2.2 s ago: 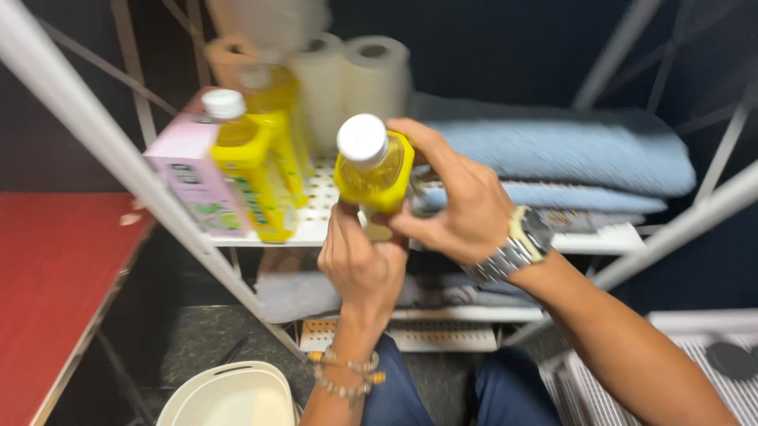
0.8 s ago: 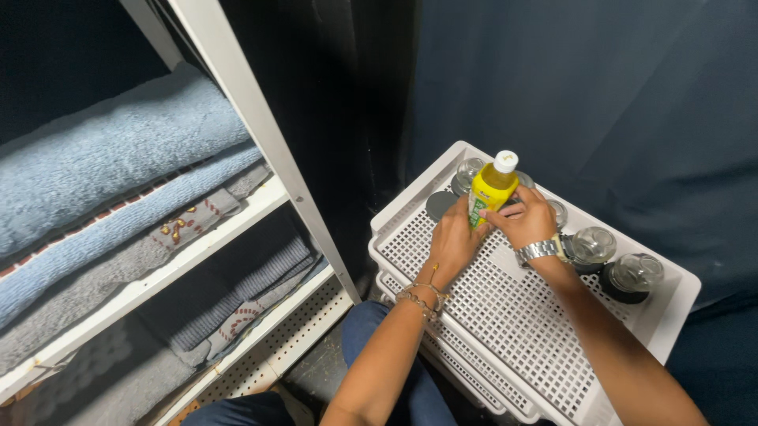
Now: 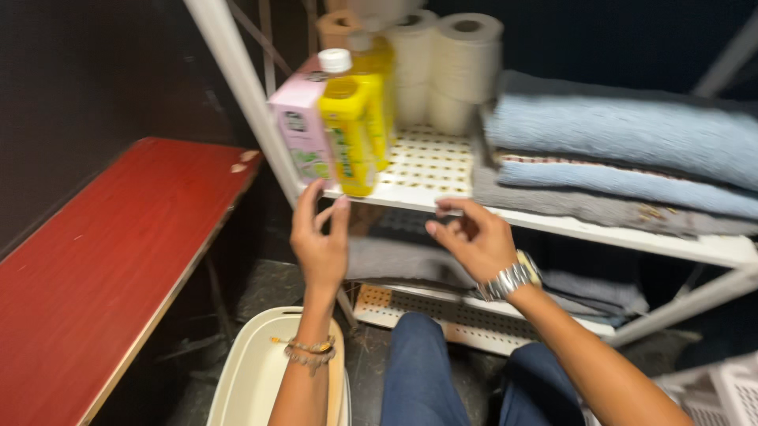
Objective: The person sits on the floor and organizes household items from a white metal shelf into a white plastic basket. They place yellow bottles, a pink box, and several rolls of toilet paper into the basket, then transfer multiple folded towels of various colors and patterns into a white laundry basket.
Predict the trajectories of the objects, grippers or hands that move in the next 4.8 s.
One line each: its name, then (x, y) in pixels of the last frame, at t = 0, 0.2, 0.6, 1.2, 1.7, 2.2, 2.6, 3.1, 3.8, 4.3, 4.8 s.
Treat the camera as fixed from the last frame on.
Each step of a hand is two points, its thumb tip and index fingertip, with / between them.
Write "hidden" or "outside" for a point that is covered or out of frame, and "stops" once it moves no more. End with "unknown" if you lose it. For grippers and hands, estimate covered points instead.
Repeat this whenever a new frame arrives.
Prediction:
yellow drink bottle: (348, 130) (348, 130) (354, 129) (664, 373) outside outside outside stops
yellow drink bottle: (374, 101) (374, 101) (374, 101) (374, 101) (374, 101) (374, 101) (374, 101) (374, 101) (383, 107) (524, 230) outside
left hand: (345, 207)/(324, 188) (359, 178)/(335, 165) (359, 191)/(339, 176) (612, 378)/(616, 351) outside outside outside (475, 287)/(483, 274) (398, 173)/(370, 154) (493, 273)/(488, 249) outside
right hand: (434, 234)/(440, 213) (378, 186)/(398, 154) (358, 183)/(386, 148) (596, 388)/(616, 369) outside outside outside (486, 300)/(491, 282) (377, 174)/(402, 131) (496, 276)/(544, 238) outside

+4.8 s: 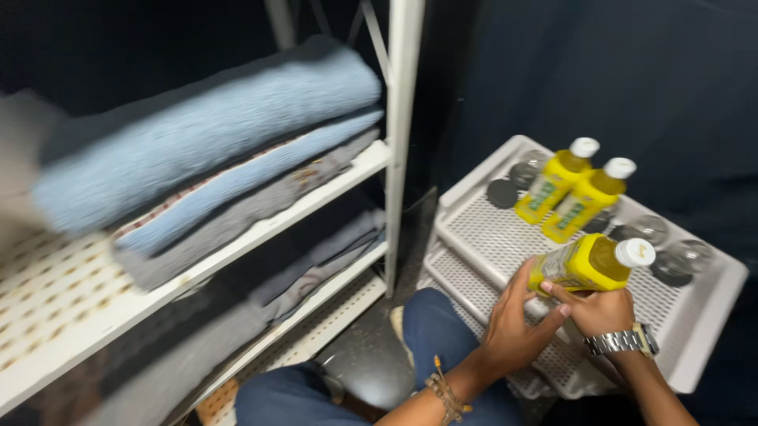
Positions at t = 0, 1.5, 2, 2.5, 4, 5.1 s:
yellow drink bottle: (583, 265) hidden hidden hidden (625, 234) (625, 234)
yellow drink bottle: outside outside outside outside (658, 245) hidden
left hand: (566, 315)/(534, 261) (196, 361)/(190, 346) outside (13, 335)/outside (635, 330)/(612, 267) outside
right hand: (547, 294)/(569, 276) (303, 374)/(286, 345) outside outside (614, 276)/(640, 266) (373, 396)/(368, 327)

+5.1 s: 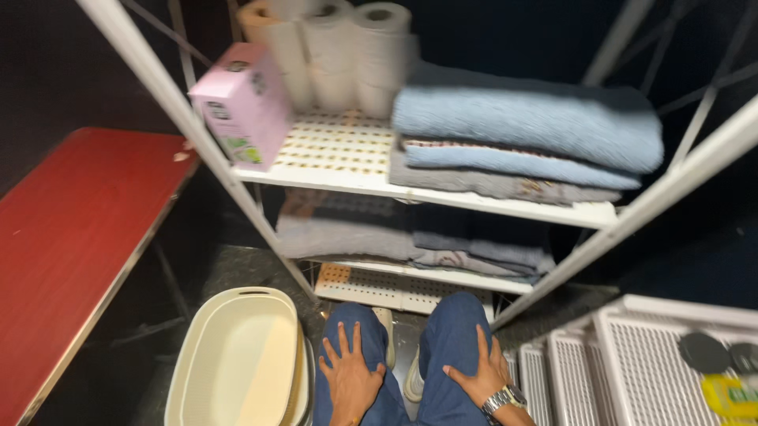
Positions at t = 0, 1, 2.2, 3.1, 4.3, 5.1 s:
pink tea box: (243, 109) (245, 83) (576, 419) outside hidden hidden
toilet paper roll: (381, 38) (381, 38) (381, 38) (381, 38) (381, 38) (387, 123)
left hand: (383, 371)/(357, 330) (286, 156)/(234, 126) (591, 354)/(613, 324) outside (335, 117)/(338, 114) (394, 180)/(354, 125)
right hand: (443, 372)/(480, 328) (211, 129)/(237, 78) outside outside (384, 89)/(392, 38) (441, 139)/(416, 128)

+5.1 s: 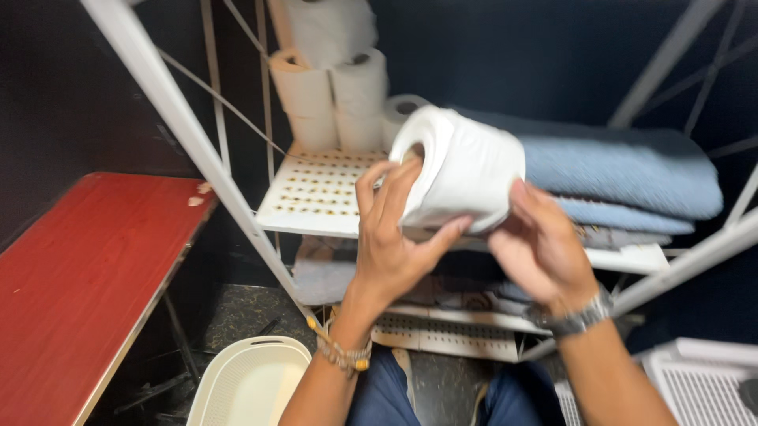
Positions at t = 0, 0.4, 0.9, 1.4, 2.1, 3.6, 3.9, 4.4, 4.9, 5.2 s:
toilet paper roll: (459, 169) (614, 373) outside outside outside stops
toilet paper roll: (328, 30) (328, 30) (328, 30) (328, 30) (328, 30) (291, 31) (390, 208) outside outside outside
left hand: (469, 228)/(425, 173) outside/(596, 374) outside/(713, 352) outside/(738, 364) (434, 330)/(432, 318) outside/(264, 16) (347, 234)/(341, 197) outside/(577, 416) outside outside
right hand: (514, 183)/(480, 170) (616, 425)/(617, 383) outside (721, 422)/outside (494, 369)/(501, 353) (279, 71)/(339, 11) (367, 281)/(408, 201) outside outside outside

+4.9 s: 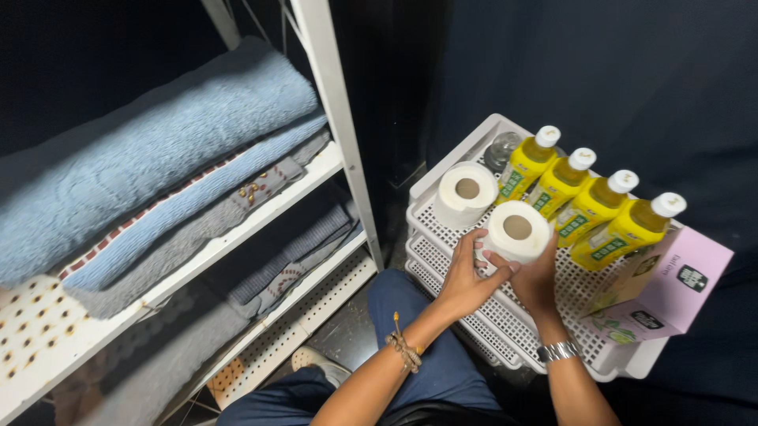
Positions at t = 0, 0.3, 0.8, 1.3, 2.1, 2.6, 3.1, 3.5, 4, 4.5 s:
toilet paper roll: (515, 235) (508, 222) (514, 218) stops
toilet paper roll: outside outside outside outside outside (281, 302) (567, 286) (554, 269) (561, 275) (567, 251)
left hand: (515, 274)/(488, 235) (517, 260)/(484, 225) (435, 300)/(425, 269) outside outside (224, 393)/(202, 338) (558, 329)/(535, 271) (557, 292)/(525, 257) (572, 296)/(541, 259) (504, 301)/(502, 285)
right hand: (483, 261)/(532, 229) (481, 247)/(526, 218) (480, 269)/(527, 248) outside outside (271, 366)/(290, 260) (541, 317)/(600, 287) (551, 291)/(599, 257) (543, 290)/(603, 265) (530, 281)/(593, 260)

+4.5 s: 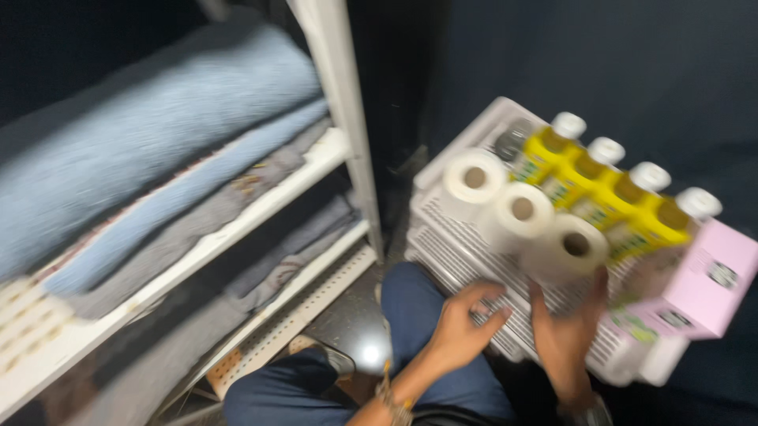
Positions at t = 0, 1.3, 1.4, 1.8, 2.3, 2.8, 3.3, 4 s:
toilet paper roll: hidden outside outside (133, 401) (463, 282) (503, 174) (500, 182) (500, 182)
left hand: (509, 315)/(507, 298) outside outside outside/(125, 366) (418, 295)/(408, 260) (489, 185)/(468, 170) (411, 286)/(404, 259) outside
right hand: (536, 293)/(604, 276) outside outside outside/(124, 333) (439, 322)/(473, 262) (470, 199)/(528, 172) (420, 296)/(437, 274) outside

